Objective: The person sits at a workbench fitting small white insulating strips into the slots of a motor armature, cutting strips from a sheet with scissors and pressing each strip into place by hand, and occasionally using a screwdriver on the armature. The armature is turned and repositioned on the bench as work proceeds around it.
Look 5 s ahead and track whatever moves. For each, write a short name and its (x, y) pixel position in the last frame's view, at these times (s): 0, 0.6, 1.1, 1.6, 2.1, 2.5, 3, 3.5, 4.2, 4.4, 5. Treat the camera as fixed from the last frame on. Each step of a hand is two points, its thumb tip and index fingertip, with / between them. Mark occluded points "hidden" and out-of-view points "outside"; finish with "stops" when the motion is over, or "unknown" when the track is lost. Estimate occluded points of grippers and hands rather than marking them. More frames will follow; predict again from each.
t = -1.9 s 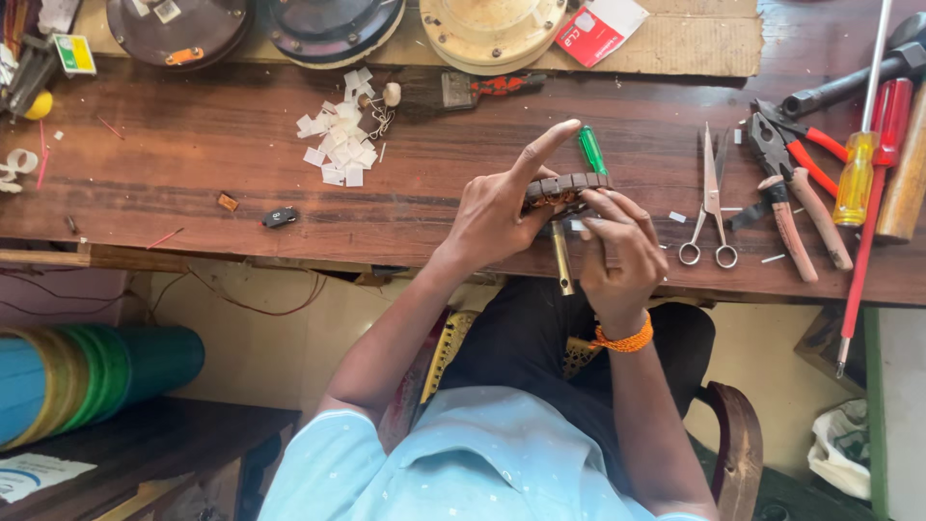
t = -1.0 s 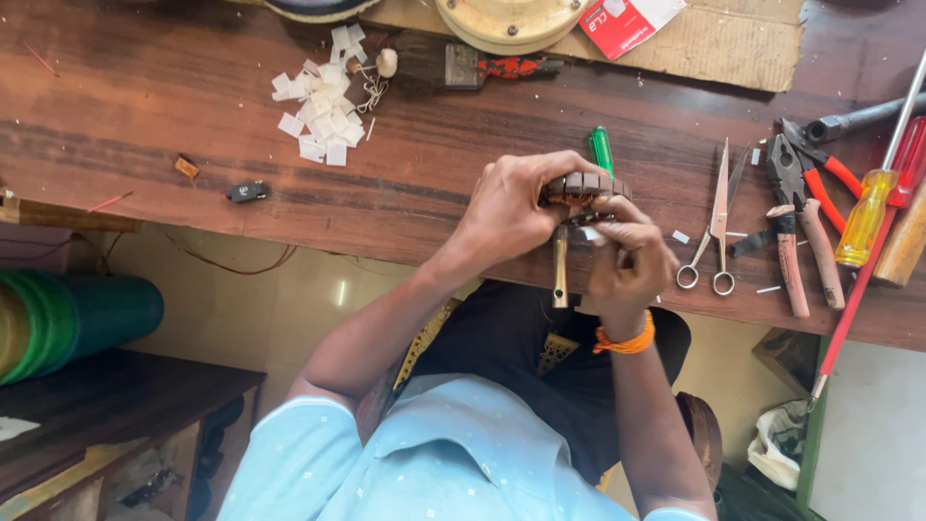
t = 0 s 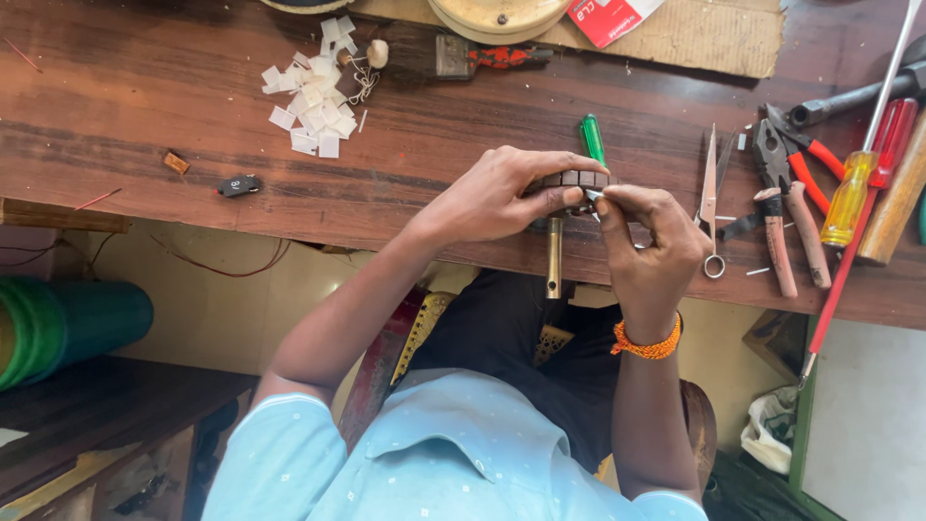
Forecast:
motor armature with copper coils and shaft: (570, 185) (575, 199) (586, 192) (599, 187) (553, 214) (561, 211) (563, 224) (564, 238) (560, 239) (560, 239) (564, 229)
left hand: (584, 200)/(606, 166) (572, 217)/(587, 188) (577, 212)/(586, 191) (583, 214)/(590, 191) (542, 242)/(583, 202) (564, 232)/(548, 184) (571, 240)/(546, 205) (568, 260)/(553, 227) (567, 280)/(556, 246) (569, 280)/(557, 246) (567, 255)/(557, 216)
right hand: (603, 198)/(614, 188) (606, 215)/(605, 204) (606, 217)/(597, 203) (608, 198)/(601, 200) (560, 234)/(621, 206) (566, 218)/(587, 180) (566, 235)/(588, 186) (570, 252)/(582, 226) (575, 257)/(587, 238) (575, 261)/(587, 242) (581, 238)/(593, 197)

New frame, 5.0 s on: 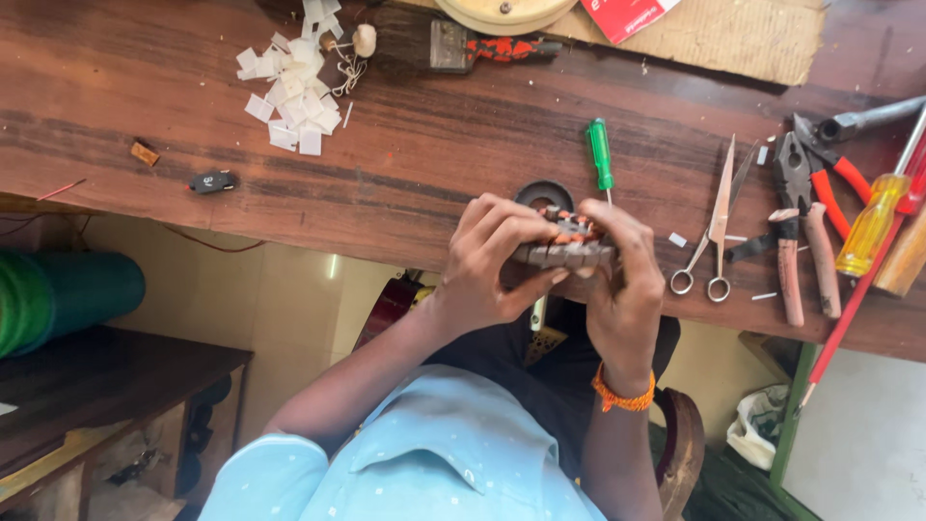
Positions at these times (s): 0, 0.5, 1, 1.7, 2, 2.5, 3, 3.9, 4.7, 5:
motor armature with copper coils and shaft: (561, 243) (549, 219) (549, 224) (544, 224) (548, 221) (565, 206) (590, 189) (581, 154) (596, 158) (607, 161)
small green-handled screwdriver: (603, 171) (603, 171) (623, 146) (670, 298) (651, 299) (660, 286) (681, 187) (621, 234) (660, 271) (661, 260)
left hand: (563, 271)/(554, 231) (544, 254)/(542, 210) (570, 279)/(589, 245) (555, 273)/(575, 236) (560, 278)/(586, 235) (555, 276)/(591, 239) (541, 231)/(561, 207) (543, 193)/(566, 170) (567, 206)/(593, 177) (568, 210)/(599, 176)
right hand: (579, 252)/(595, 210) (576, 243)/(593, 206) (606, 158)/(636, 94) (644, 292)/(687, 291) (617, 287)/(656, 278) (625, 260)/(642, 256) (683, 195)/(692, 192) (599, 249)/(618, 219) (641, 270)/(688, 271) (628, 257)/(686, 257)

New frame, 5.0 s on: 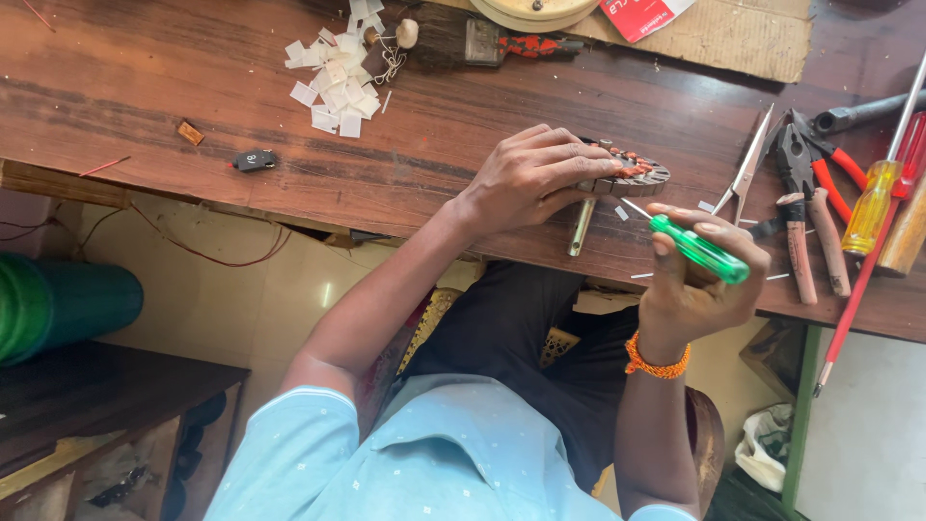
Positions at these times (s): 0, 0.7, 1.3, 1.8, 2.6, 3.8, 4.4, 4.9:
small green-handled screwdriver: (681, 239) (665, 235) (700, 242) (688, 246) (772, 223) (646, 118) stops
steel scissors: (742, 181) (742, 181) (742, 181) (742, 181) (742, 181) (732, 203) (768, 304) (576, 326)
small white insulating paper square: hidden hidden hidden hidden hidden (360, 140) (448, 194) (583, 270)
left hand: (589, 197)/(620, 161) (589, 199)/(621, 157) (590, 204)/(607, 167) (592, 204)/(609, 168) (580, 218)/(577, 143) (358, 124)/(345, 121) (440, 195)/(441, 181) (583, 260)/(583, 255)
right hand: (653, 231)/(708, 228) (638, 225)/(672, 218) (677, 236)/(711, 232) (650, 234)/(685, 228) (774, 221)/(815, 196) (720, 262)/(738, 253) (703, 320)/(729, 301) (544, 402)/(528, 345)

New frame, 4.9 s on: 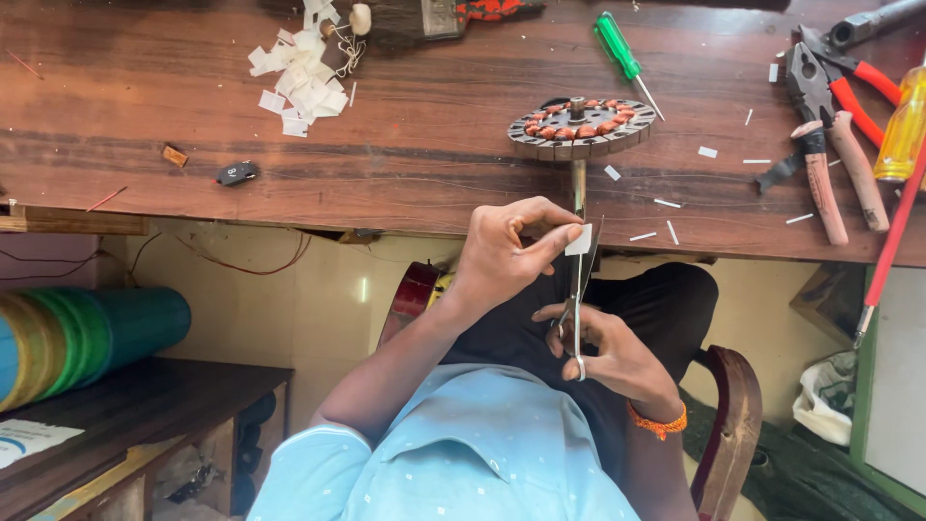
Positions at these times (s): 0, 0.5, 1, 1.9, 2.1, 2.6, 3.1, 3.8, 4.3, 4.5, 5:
steel scissors: (579, 297) (591, 284) (748, 303) (578, 303) (581, 299) (585, 296) (675, 274) (738, 280) (585, 305) (579, 298) (615, 309)
small white insulating paper square: (579, 239) (579, 241) (592, 238) (575, 249) (575, 248) (580, 246) (560, 227) (611, 272) (576, 250) (571, 246) (556, 220)
left hand: (577, 228)/(578, 222) (574, 228)/(575, 227) (580, 245)/(583, 241) (572, 239)/(570, 228) (573, 239)/(573, 228) (575, 236)/(576, 225) (556, 222)/(583, 175) (599, 269)/(604, 259) (570, 240)/(571, 236) (565, 237)/(566, 235) (550, 214)/(554, 213)
right hand: (557, 378)/(540, 321) (580, 366)/(567, 320) (625, 292)/(655, 248) (553, 384)/(542, 319) (559, 384)/(543, 322) (561, 379)/(548, 324) (610, 347)/(597, 292) (623, 307)/(636, 273) (561, 393)/(550, 339) (553, 386)/(550, 344) (583, 359)/(578, 329)

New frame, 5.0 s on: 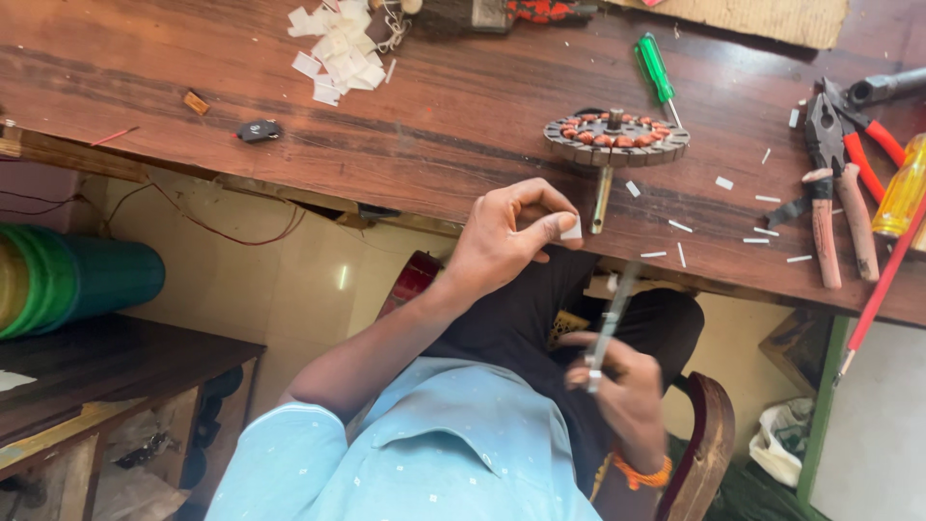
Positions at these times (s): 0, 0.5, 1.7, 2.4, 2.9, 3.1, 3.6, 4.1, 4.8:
steel scissors: (611, 324) (801, 288) (597, 305) (786, 285) (763, 189) (762, 170) (770, 170) stops
small white insulating paper square: (570, 227) (570, 235) (600, 257) (603, 263) (590, 271) (600, 275) (591, 266) (606, 277) (589, 268)
left hand: (566, 221)/(569, 221) (556, 233)/(576, 217) (600, 247)/(602, 244) (588, 257)/(593, 258) (576, 271)/(575, 264) (588, 272)/(589, 268) (579, 269)/(586, 263) (598, 276)/(598, 274) (579, 277)/(586, 265)
right hand: (571, 369)/(569, 340) (707, 330)/(745, 285) (555, 387)/(555, 330) (699, 324)/(738, 266) (779, 246)/(778, 244) (793, 237)/(765, 214) (596, 269)/(603, 257) (611, 279)/(624, 276) (588, 273)/(588, 263)

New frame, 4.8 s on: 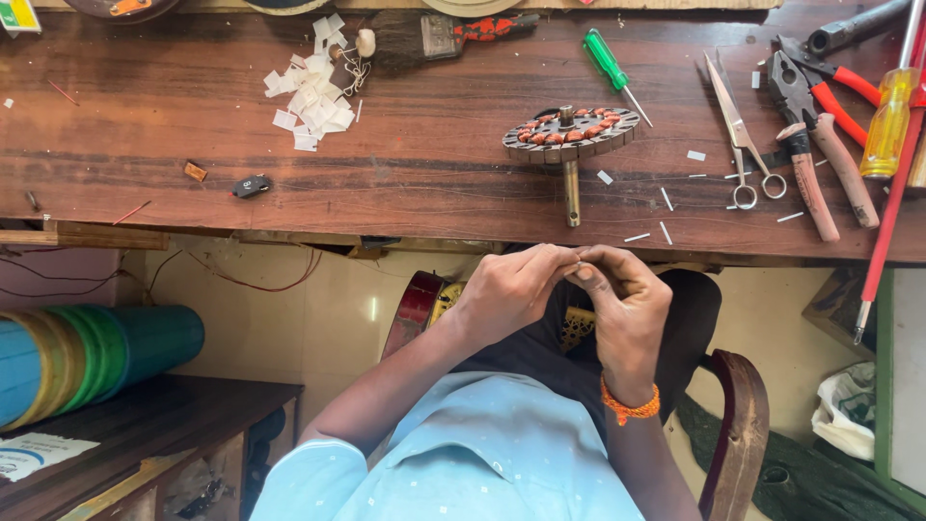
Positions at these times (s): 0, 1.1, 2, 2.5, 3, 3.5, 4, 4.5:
small white insulating paper square: (579, 260) (579, 247) (561, 237) (570, 274) (563, 286) (631, 209) (631, 146) (612, 130)
left hand: (570, 272)/(574, 258) (571, 251)/(572, 240) (548, 240)/(553, 228) (559, 293)/(569, 262) (555, 306)/(553, 293) (567, 212)/(577, 172) (574, 155)/(591, 65) (577, 142)/(594, 94)
right hand: (580, 266)/(580, 256) (578, 250)/(590, 246) (563, 236)/(570, 229) (582, 266)/(586, 263) (574, 296)/(570, 295) (638, 212)/(646, 204) (638, 144)/(649, 140) (622, 134)/(632, 128)

